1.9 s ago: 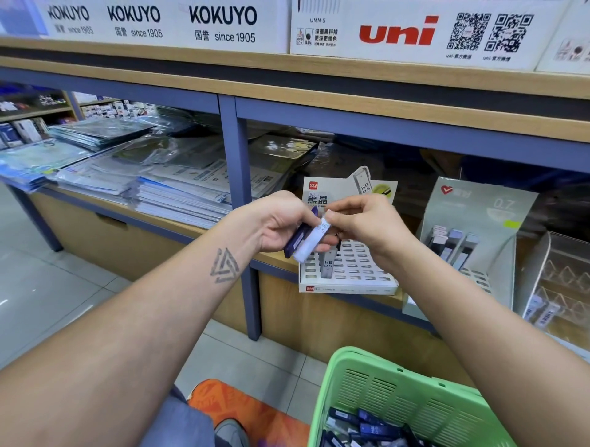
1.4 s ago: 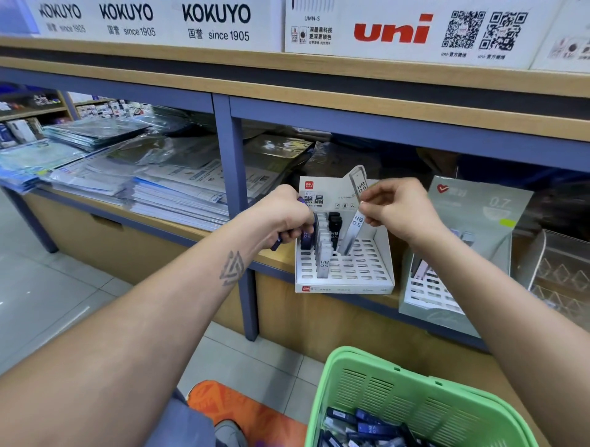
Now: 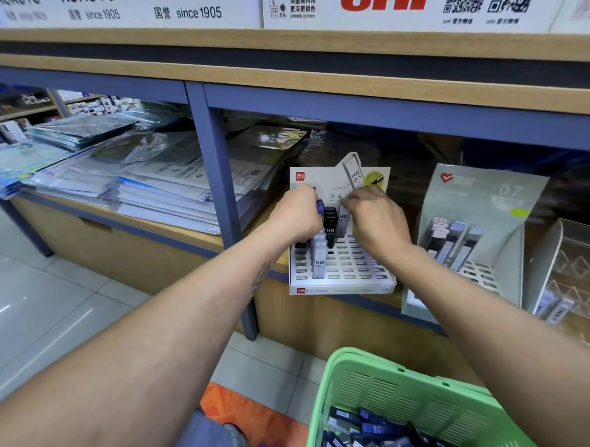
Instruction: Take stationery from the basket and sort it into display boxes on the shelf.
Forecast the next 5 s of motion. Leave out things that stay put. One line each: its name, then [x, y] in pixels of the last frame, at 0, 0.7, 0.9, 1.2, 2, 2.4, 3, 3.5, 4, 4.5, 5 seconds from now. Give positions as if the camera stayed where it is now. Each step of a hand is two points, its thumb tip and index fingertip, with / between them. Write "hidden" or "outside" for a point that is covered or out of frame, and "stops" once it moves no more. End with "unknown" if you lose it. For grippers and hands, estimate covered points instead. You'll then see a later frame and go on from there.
dark blue lead case: [320, 208] [326, 207] [323, 212] [314, 206] [301, 225] [301, 232] stops
left hand: [312, 218]/[313, 216] [326, 229]/[326, 210] [310, 223]/[320, 222] [291, 215]/[299, 214] [284, 243]/[281, 238] [284, 253]/[285, 245] [287, 251]/[287, 243] [368, 272]/[367, 267] [379, 436]/[383, 429] outside/[386, 420] outside/[380, 437]
right hand: [355, 218]/[348, 207] [329, 201]/[325, 195] [343, 196]/[343, 192] [334, 192]/[331, 189] [306, 205]/[296, 196] [308, 217]/[298, 212] [312, 216]/[298, 210] [391, 284]/[370, 278] outside outside/[444, 439] outside

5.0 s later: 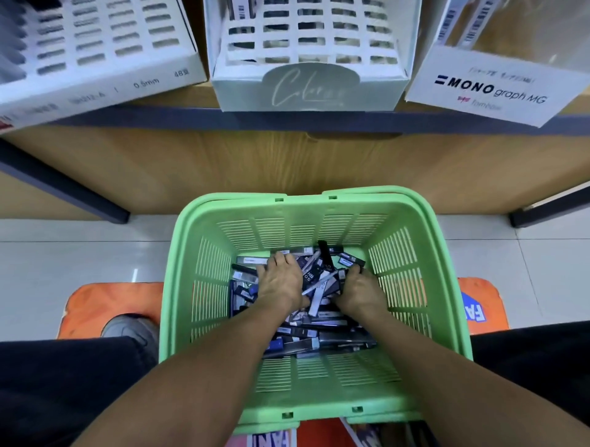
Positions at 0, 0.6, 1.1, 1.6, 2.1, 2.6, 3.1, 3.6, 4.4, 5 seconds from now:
bunch of assorted lead cases: hidden [303, 276] [297, 281] [291, 280] [292, 260] [296, 276] [282, 286] [277, 279] [274, 272] [271, 266]
left hand: [305, 302]/[286, 264] [297, 296]/[290, 276] [322, 285]/[287, 269] [310, 286]/[296, 282] [307, 278]/[303, 264] [309, 303]/[303, 286] [304, 305]/[290, 285] [298, 279]/[277, 270] [299, 256]/[284, 266] [297, 269]/[293, 267]
right hand: [337, 297]/[354, 269] [316, 300]/[320, 284] [303, 304]/[315, 282] [328, 277]/[332, 259] [326, 260]/[321, 228] [320, 270]/[310, 223] [315, 278]/[289, 245] [308, 305]/[294, 264] [285, 300]/[291, 280] [282, 287]/[291, 280]

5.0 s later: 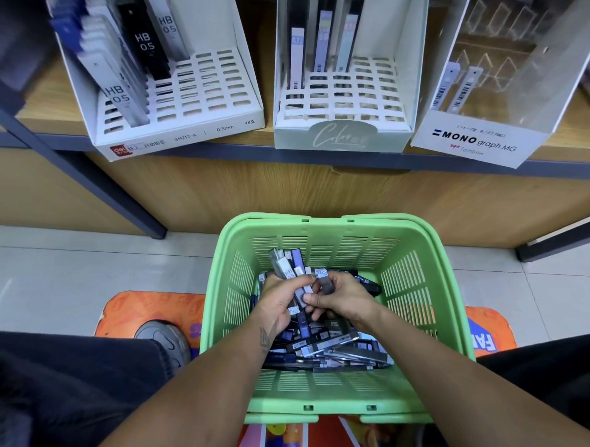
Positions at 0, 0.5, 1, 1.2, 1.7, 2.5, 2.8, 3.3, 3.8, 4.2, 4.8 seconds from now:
bunch of assorted lead cases: [293, 279] [290, 279] [291, 278] [292, 278] [295, 274] [305, 43] outside outside outside outside outside
long gray lead case with lavender cap: [332, 297] [338, 312] [339, 294] [340, 293] [345, 277] [422, 82] [340, 54] outside outside outside outside
left hand: [316, 283]/[313, 281] [315, 274]/[309, 273] [317, 280]/[310, 278] [318, 285]/[311, 282] [328, 287]/[298, 265] [340, 97]/[347, 69] [281, 5]/outside outside outside outside outside
right hand: [302, 299]/[310, 295] [319, 329]/[317, 315] [313, 298]/[314, 289] [310, 298]/[316, 293] [326, 261]/[325, 269] outside outside outside outside outside outside

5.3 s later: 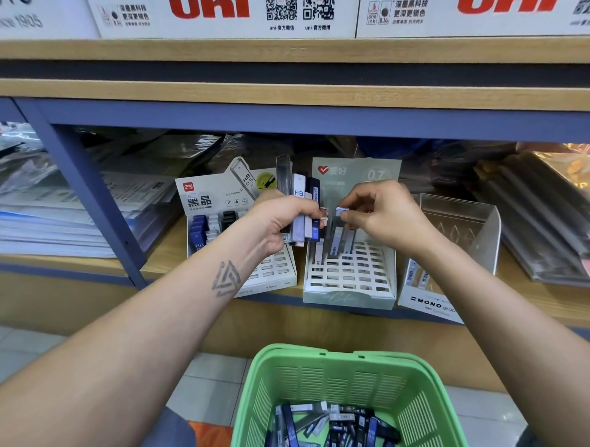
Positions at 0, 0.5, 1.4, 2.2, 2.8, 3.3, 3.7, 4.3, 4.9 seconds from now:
bunch of assorted lead cases: [299, 205] [300, 204] [279, 220] [181, 208] [156, 203] [131, 213] [122, 223] [126, 226] [178, 216]
dark blue lead case: hidden hidden [343, 210] [258, 200] [247, 218] [190, 233] [196, 245] [196, 250] [196, 250]
left hand: [325, 221]/[312, 209] [327, 220]/[312, 206] [309, 229]/[312, 227] [212, 222]/[209, 211] [187, 215]/[186, 206] [164, 230]/[152, 216] [156, 237]/[144, 228] [162, 229]/[160, 226] [216, 212]/[222, 207]
right hand: [341, 212]/[338, 210] [346, 213]/[339, 211] [338, 199]/[331, 194] [265, 190]/[270, 181] [253, 204]/[244, 197] [191, 214]/[181, 208] [197, 233]/[186, 230] [160, 235]/[153, 205] [204, 237]/[201, 192]

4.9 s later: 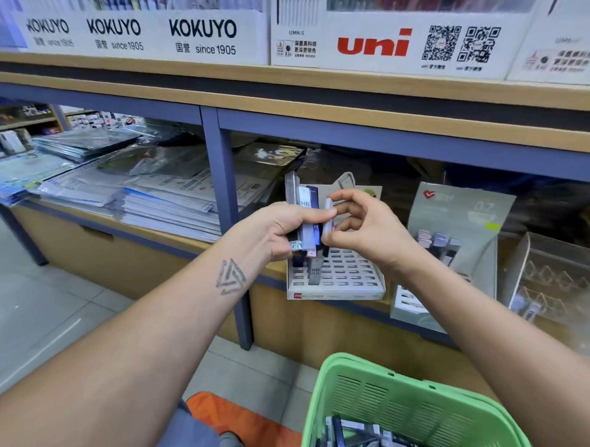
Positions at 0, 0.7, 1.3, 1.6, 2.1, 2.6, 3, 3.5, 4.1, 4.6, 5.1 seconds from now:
bunch of assorted lead cases: [303, 218] [432, 250] [508, 273] [500, 274] [494, 275] [492, 277] [492, 277] [492, 281] [442, 261] [384, 239] [342, 215]
small white lead case: [327, 223] [494, 258] [585, 282] [573, 306] [568, 323] [560, 324] [575, 324] [577, 331] hidden hidden hidden
dark blue lead case: hidden hidden hidden hidden hidden hidden hidden [515, 286] [489, 253] [446, 245] [382, 245]
left hand: [340, 219]/[339, 216] [463, 277]/[457, 272] [546, 306]/[533, 297] [538, 302]/[518, 296] [520, 304]/[513, 301] [520, 306]/[504, 302] [526, 304]/[509, 301] [533, 307]/[531, 292] [483, 279]/[475, 278] [411, 257]/[404, 246] [368, 239]/[364, 226]
right hand: [328, 240]/[331, 200] [490, 262]/[490, 238] [569, 283]/[567, 273] [577, 302]/[575, 294] [558, 311]/[552, 297] [540, 313]/[534, 306] [551, 306]/[547, 300] [510, 267]/[513, 260] [505, 241]/[501, 232] [468, 234]/[466, 226] [380, 254]/[374, 246]

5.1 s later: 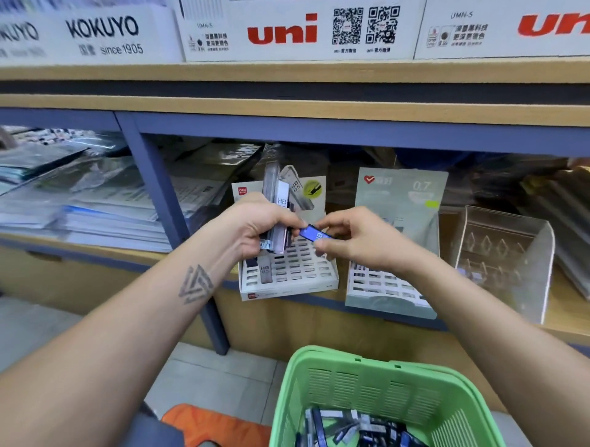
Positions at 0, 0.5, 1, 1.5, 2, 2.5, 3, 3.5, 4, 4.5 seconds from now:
bunch of assorted lead cases: [277, 210] [224, 207] [194, 211] [192, 208] [199, 206] [296, 222] [336, 221] [376, 224] [436, 236] [454, 241]
dark blue lead case: [316, 236] [295, 227] [246, 243] [245, 254] stops
small black lead case: hidden hidden hidden hidden hidden [318, 237] [385, 226] [419, 240] [474, 260] [529, 259]
left hand: [304, 231]/[300, 219] [251, 220]/[251, 213] [222, 224]/[216, 219] [221, 224]/[215, 218] [229, 220]/[225, 211] [323, 230]/[326, 230] [365, 230]/[364, 228] [411, 234]/[407, 230] [468, 255]/[462, 237] [489, 264]/[483, 257]
right hand: [316, 245]/[311, 237] [293, 218]/[291, 205] [245, 221]/[239, 216] [242, 240]/[234, 234] [249, 228]/[243, 230] [316, 244]/[326, 230] [403, 243]/[386, 234] [432, 268]/[431, 252] [475, 279]/[477, 263] [521, 267]/[520, 237]

